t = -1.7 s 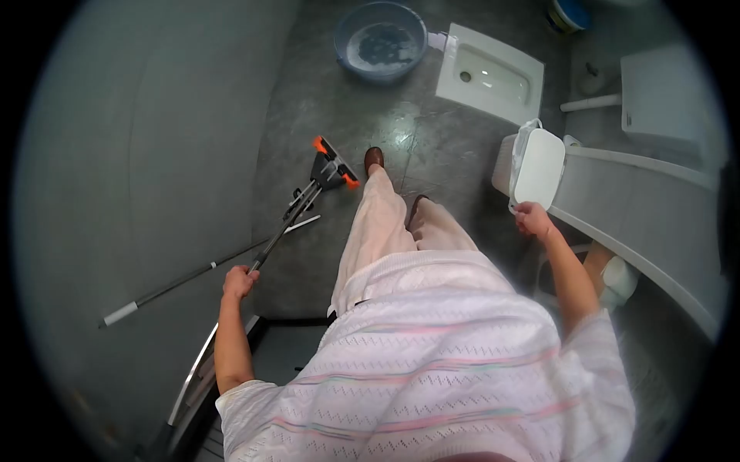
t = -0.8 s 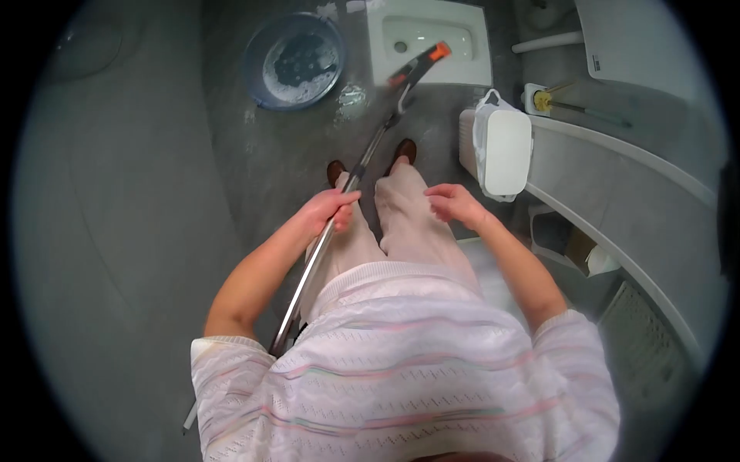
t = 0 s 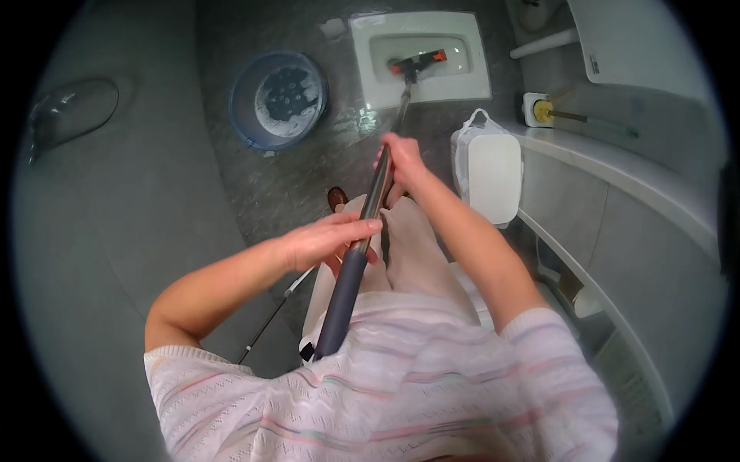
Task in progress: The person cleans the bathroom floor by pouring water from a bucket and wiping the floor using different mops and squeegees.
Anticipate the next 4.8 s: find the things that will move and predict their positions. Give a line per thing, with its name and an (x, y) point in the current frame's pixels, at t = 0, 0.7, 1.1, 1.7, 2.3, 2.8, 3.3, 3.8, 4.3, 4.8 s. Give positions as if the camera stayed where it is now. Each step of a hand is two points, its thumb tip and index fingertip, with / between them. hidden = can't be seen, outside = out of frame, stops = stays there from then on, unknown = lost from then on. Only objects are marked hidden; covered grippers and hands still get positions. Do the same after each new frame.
sponge mop with orange and black head: (385, 162) (444, 159) (396, 104) (406, 90) (413, 87) (397, 72) (391, 73) (410, 74) (426, 91) (440, 101)
translucent blue bucket: (279, 100) (279, 100) (281, 96) (301, 79) (343, 50) (301, 72) (283, 97) stops
left hand: (375, 221)/(378, 225) (373, 158)/(373, 160) (247, 112)/(240, 113) (268, 69)/(266, 70) (329, 29)/(326, 28) (262, 70)/(260, 70) (252, 106)/(251, 108) (336, 80)/(338, 80) (366, 75)/(367, 76) (440, 54)/(434, 46)
right hand: (382, 138)/(382, 145) (469, 219)/(461, 220) (408, 143)/(397, 148) (410, 121)/(403, 131) (420, 124)/(413, 133) (397, 106)/(394, 108) (392, 102)/(390, 103) (409, 111)/(409, 111) (423, 128)/(422, 127) (449, 177)/(447, 170)

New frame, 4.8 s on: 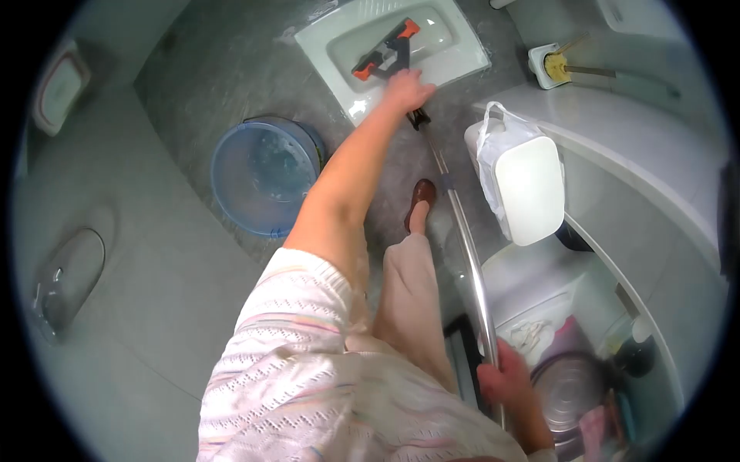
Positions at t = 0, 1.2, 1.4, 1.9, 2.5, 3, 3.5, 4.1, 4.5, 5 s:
sponge mop with orange and black head: (457, 210) (440, 267) (434, 252) (440, 261) (420, 216) (385, 181) (397, 172) (419, 174) (398, 151) (378, 155)
translucent blue bucket: (267, 176) (267, 176) (267, 176) (267, 176) (267, 176) (267, 179) (282, 128) (302, 107) (271, 139) (264, 174)
left hand: (430, 87)/(416, 71) (387, 109)/(376, 105) (419, 146)/(399, 140) (383, 108)/(370, 102) (317, 115)/(304, 101) (234, 217)/(234, 217) (239, 162)/(235, 166) (275, 113)/(270, 116) (226, 180)/(224, 182) (232, 212)/(232, 211)
right hand: (482, 367)/(481, 339) (466, 416)/(464, 384) (447, 374)/(445, 343) (465, 415)/(463, 385) (442, 326)/(439, 295) (402, 270)/(401, 251) (420, 272)/(418, 254) (442, 269)/(439, 253) (423, 242)/(422, 228) (393, 243)/(393, 224)

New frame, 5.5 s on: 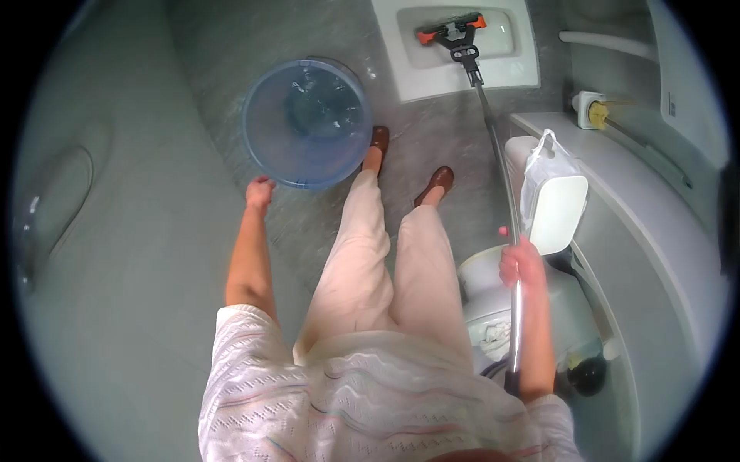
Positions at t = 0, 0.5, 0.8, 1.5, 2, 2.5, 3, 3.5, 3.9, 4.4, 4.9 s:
sponge mop with orange and black head: (505, 173) (536, 237) (545, 267) (534, 264) (528, 279) (526, 283) (531, 283) (522, 290) (514, 295) (497, 341) (506, 359)
left hand: (273, 184)/(267, 178) (365, 140)/(360, 131) (516, 86)/(498, 84) (542, 158)/(527, 154) (537, 186)/(520, 177) (514, 135)/(494, 125) (517, 141)/(501, 142) (528, 196)/(514, 180) (481, 173)/(495, 140) (494, 338)/(495, 337) (496, 386)/(501, 383)
right hand: (509, 253)/(504, 231) (532, 337)/(529, 313) (539, 419)/(538, 397) (526, 374)/(525, 349) (518, 378)/(518, 354) (518, 413)/(518, 387) (521, 408)/(522, 383) (517, 388)/(517, 366) (506, 426)/(507, 403) (493, 439)/(495, 426) (509, 421)/(512, 413)

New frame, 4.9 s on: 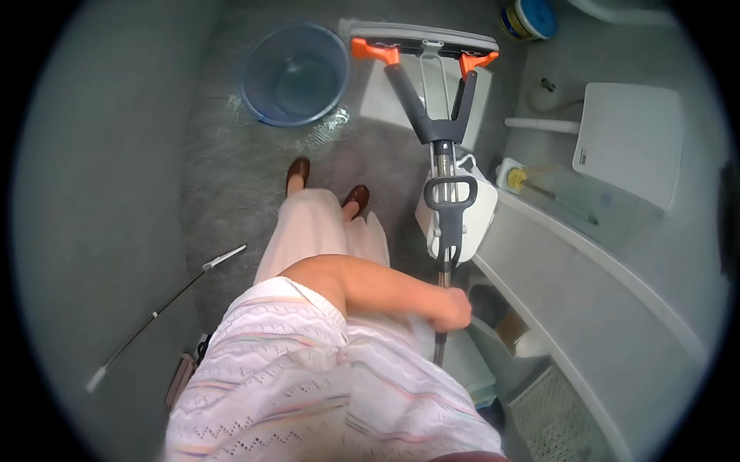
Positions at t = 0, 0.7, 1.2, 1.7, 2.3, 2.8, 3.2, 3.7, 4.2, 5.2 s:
sponge mop with orange and black head: (444, 283) (255, 326) (200, 324) (224, 351) (180, 371) (141, 366) (154, 408) (139, 396) (135, 375) (133, 381)
floor squeegee with white grip: (156, 313) (156, 313) (156, 313) (156, 313) (156, 313) (156, 313) (156, 313) (156, 313) (156, 313) (182, 259)
left hand: (436, 319)/(441, 319) (228, 375)/(233, 369) (142, 290)/(152, 287) (175, 350)/(178, 345) (186, 380)/(165, 370) (162, 416)/(163, 415) (165, 438)/(168, 437) (148, 424)/(150, 423) (128, 400)/(131, 399) (138, 407)/(138, 405)
right hand: (452, 402)/(452, 390) (308, 443)/(307, 439) (261, 434)/(259, 432) (333, 437)/(336, 433) (170, 431)/(166, 422) outside (241, 431)/(241, 427) (254, 439)/(255, 437) (195, 444)/(195, 440) (173, 446)/(182, 438)

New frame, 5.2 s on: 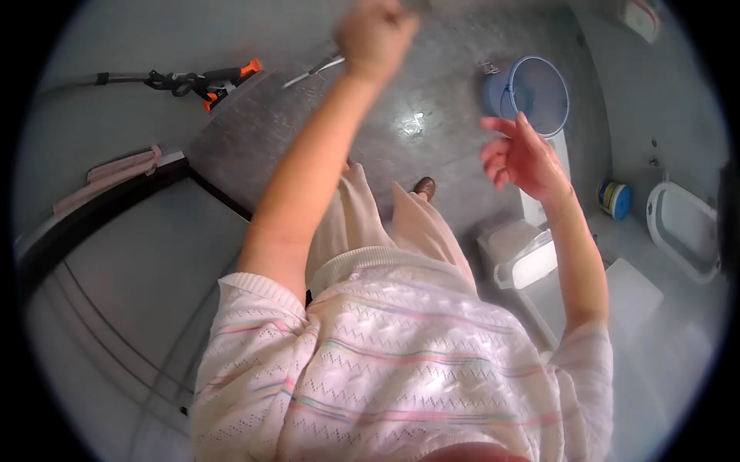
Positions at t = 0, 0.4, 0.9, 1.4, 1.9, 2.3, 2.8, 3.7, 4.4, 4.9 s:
translucent blue bucket: (528, 96) (528, 96) (528, 96) (528, 96) (528, 96) (523, 77) (527, 76) (526, 65) (400, 83) (366, 109)
floor squeegee with white grip: (350, 53) (433, 170) (480, 200) (592, 217) (590, 190) (589, 181) (590, 190) (593, 194) (574, 120) (552, 118)
left hand: (416, 24)/(396, 20) (446, 168)/(457, 151) (490, 180)/(491, 177) (597, 212)/(600, 202) (531, 82)/(519, 78) (528, 64)/(517, 76) (540, 81)/(533, 80) (574, 68)/(571, 66) (455, 53)/(456, 59) (408, 79)/(412, 86)
right hand: (515, 119)/(485, 130) (462, 178)/(451, 172) (536, 213)/(524, 199) (632, 239)/(625, 232) (626, 203)/(620, 202) (625, 189)/(618, 191) (629, 196)/(621, 196) (634, 201)/(625, 198) (637, 133)/(620, 124) (613, 129)/(597, 120)

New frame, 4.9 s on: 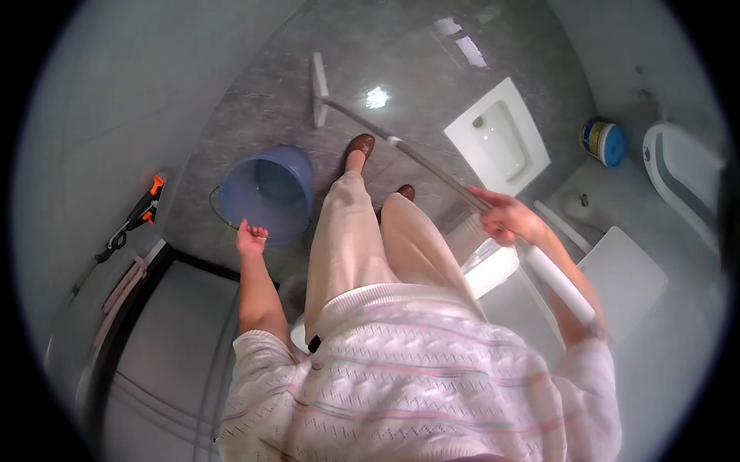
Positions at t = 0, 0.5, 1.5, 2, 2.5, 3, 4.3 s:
floor squeegee with white grip: (434, 169) (579, 270) (374, 75) (547, 8) (549, 22) (609, 202) (622, 201)
left hand: (243, 219)/(248, 226) (284, 243)/(280, 244) (255, 218)/(251, 214) (240, 125)/(240, 125) (277, 146)/(274, 145) (346, 98)/(340, 96) (380, 114)/(373, 110)
right hand: (489, 222)/(471, 195) (585, 304)/(585, 284) (428, 94)/(403, 81) (616, 64)/(586, 52) (575, 64)/(576, 68) (621, 251)/(616, 231) (633, 250)/(625, 225)

